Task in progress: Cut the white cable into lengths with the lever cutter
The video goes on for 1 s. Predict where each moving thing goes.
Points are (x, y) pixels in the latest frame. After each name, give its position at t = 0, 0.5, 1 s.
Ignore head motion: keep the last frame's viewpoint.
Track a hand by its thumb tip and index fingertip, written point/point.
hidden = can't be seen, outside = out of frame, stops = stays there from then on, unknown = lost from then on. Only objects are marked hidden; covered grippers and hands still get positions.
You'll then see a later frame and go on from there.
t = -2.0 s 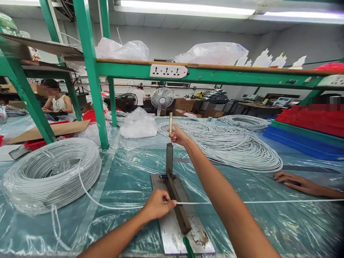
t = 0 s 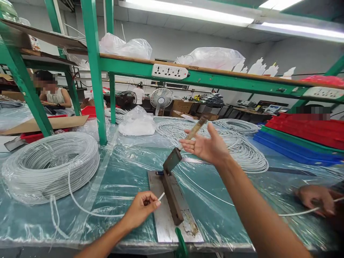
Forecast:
cutter lever with yellowish handle: (189, 136) (166, 132) (162, 134)
white cable: (153, 204) (144, 202) (147, 172)
left hand: (163, 200)/(157, 207) (152, 193)/(150, 202) (148, 163)/(152, 168)
right hand: (206, 124)/(183, 132) (166, 123)/(165, 125) (136, 228)/(128, 231)

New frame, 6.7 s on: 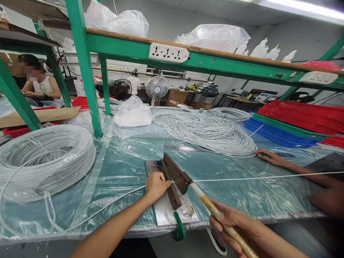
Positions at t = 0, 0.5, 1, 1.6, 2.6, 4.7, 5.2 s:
cutter lever with yellowish handle: (205, 200) (204, 207) (203, 203) (170, 120) (166, 123) stops
white cable: (164, 182) (164, 183) (156, 181) (151, 198) (172, 187) (148, 186) (144, 186)
left hand: (170, 181)/(165, 185) (170, 182)/(165, 185) (168, 178)/(160, 184) (160, 189)/(163, 204) (164, 165)/(168, 160) unknown
right hand: (210, 210)/(201, 199) (197, 212)/(202, 217) (214, 211)/(198, 193) (177, 106)/(165, 113) (168, 188)/(162, 203) (149, 179)/(137, 185) unknown

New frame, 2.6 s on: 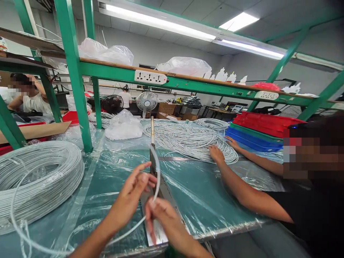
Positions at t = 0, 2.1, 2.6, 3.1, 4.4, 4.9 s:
cutter lever with yellowish handle: (153, 136) (153, 136) (153, 136) (153, 136) (188, 209) (187, 216)
white cable: (155, 197) (134, 199) (132, 201) (149, 197) (155, 197) (154, 197)
right hand: (151, 199)/(147, 216) (135, 192)/(124, 199) unknown

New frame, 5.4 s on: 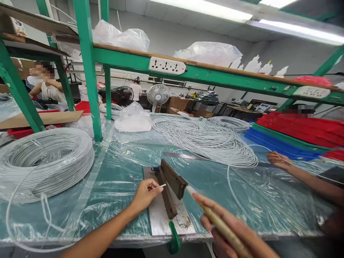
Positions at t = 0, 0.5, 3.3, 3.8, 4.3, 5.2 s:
cutter lever with yellowish handle: (202, 203) (170, 127) (163, 129) (163, 129) (163, 129) (194, 150)
white cable: (153, 190) (151, 206) (141, 195) (139, 195) (155, 194) (158, 191)
left hand: (165, 187)/(159, 191) (158, 198)/(157, 211) unknown
right hand: (225, 196)/(195, 188) (175, 114)/(165, 120) (142, 191)/(131, 192) unknown

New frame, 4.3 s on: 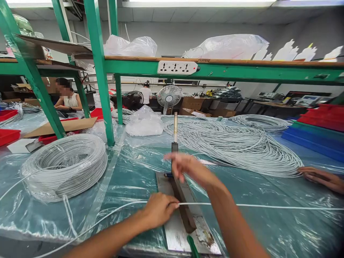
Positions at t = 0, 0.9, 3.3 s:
cutter lever with yellowish handle: (175, 133) (211, 157) (175, 135)
white cable: (169, 204) (173, 200) (142, 186)
left hand: (178, 204)/(180, 206) (184, 199)/(175, 203) (141, 177)/(150, 192)
right hand: (173, 158)/(167, 162) (219, 143)/(206, 152) (164, 157)/(163, 149)

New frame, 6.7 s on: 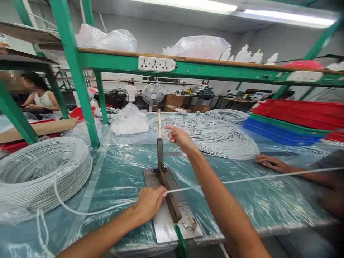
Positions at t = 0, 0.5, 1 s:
cutter lever with yellowish handle: (160, 130) (159, 130) (189, 148)
white cable: (160, 193) (104, 219) (158, 195)
right hand: (169, 129)/(165, 132) (162, 118)/(156, 126) (190, 136)/(186, 146)

